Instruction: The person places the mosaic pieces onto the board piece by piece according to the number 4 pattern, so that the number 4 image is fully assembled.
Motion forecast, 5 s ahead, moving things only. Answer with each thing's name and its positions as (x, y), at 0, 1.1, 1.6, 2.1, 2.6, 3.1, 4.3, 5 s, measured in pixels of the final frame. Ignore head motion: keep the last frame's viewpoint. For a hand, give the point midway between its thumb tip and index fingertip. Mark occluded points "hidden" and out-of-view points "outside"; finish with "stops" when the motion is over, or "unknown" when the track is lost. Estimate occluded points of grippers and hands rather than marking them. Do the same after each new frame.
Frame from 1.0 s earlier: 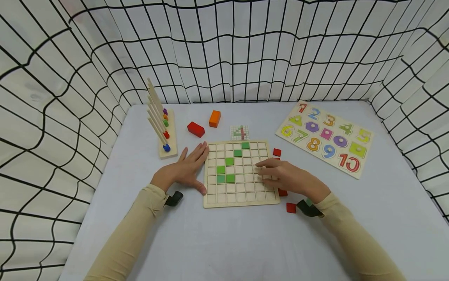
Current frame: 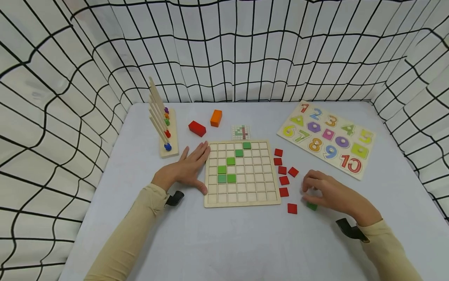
green square tile: (312, 205) (308, 202) (298, 195) (284, 187) (268, 183) (250, 179) (242, 178) (241, 178)
right hand: (293, 199) (299, 207) (289, 199) (274, 191) (260, 187) (240, 181) (237, 178) (254, 166)

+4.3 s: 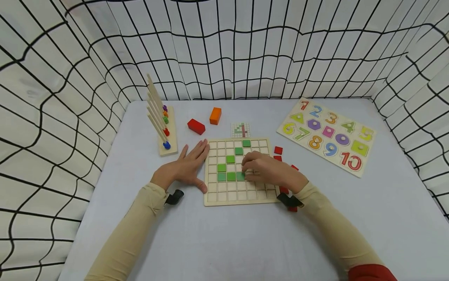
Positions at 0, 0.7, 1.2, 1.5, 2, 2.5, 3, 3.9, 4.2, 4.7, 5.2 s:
red square tile: (279, 150) (279, 150) (279, 150) (279, 151) (279, 150) (277, 151) (273, 150) (249, 151) stops
right hand: (236, 176) (253, 164) (264, 156) (266, 156) (268, 154) (266, 154) (263, 152) (240, 154) (239, 155) (239, 155) (245, 156)

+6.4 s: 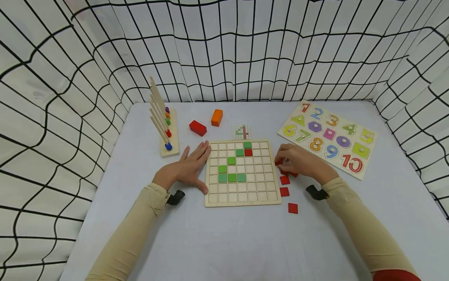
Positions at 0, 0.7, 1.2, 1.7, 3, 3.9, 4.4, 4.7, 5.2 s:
red square tile: (279, 162) (272, 159) (260, 159) (249, 159) stops
right hand: (268, 166) (261, 163) (249, 163) (239, 164) (250, 164) (270, 170) (273, 175) (273, 174) (267, 173)

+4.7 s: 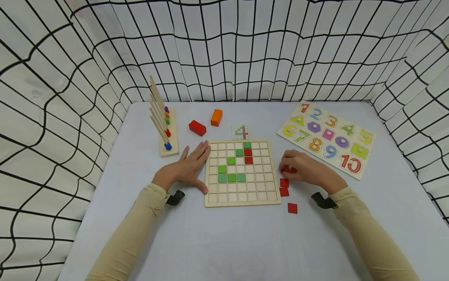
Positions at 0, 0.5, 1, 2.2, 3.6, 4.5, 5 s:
red square tile: (285, 169) (279, 168) (265, 165) (249, 168) stops
right hand: (272, 174) (266, 173) (253, 171) (239, 172) (264, 171) (283, 176) (278, 176)

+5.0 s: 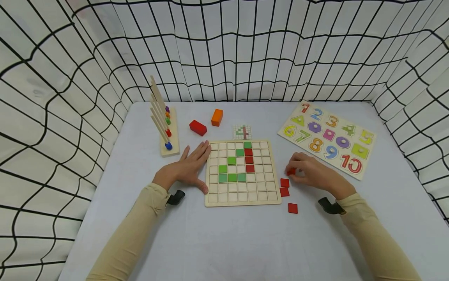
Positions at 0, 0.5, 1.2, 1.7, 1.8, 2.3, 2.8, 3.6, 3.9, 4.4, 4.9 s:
red square tile: (291, 171) (280, 172) (261, 172) (254, 176) stops
right hand: (279, 176) (270, 176) (250, 176) (242, 179) (241, 180) (241, 180) (250, 178) (270, 182) (275, 185) (277, 186) (272, 186)

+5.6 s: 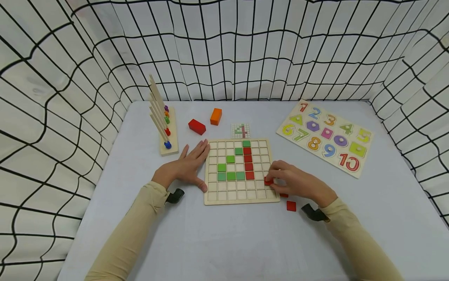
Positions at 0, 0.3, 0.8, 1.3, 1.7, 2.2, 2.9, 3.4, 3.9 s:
red square tile: (269, 181) (261, 182) (251, 184) stops
right hand: (260, 185) (253, 185) (243, 188) (243, 188) (247, 186) (259, 185) (274, 195) (274, 193) (269, 192)

